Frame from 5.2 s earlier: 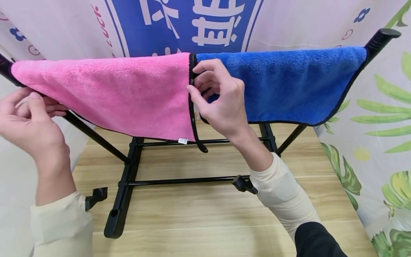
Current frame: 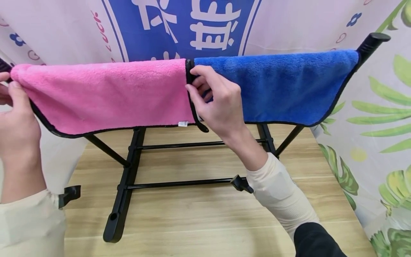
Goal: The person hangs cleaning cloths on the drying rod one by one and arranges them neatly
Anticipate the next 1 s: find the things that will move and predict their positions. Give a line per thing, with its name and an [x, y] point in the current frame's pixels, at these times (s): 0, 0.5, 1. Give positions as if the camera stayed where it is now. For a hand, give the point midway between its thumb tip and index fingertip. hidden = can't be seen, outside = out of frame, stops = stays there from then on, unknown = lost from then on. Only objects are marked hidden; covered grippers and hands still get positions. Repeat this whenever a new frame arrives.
left hand: [6, 76] [46, 82] [97, 101]
right hand: [185, 79] [197, 88] [214, 104]

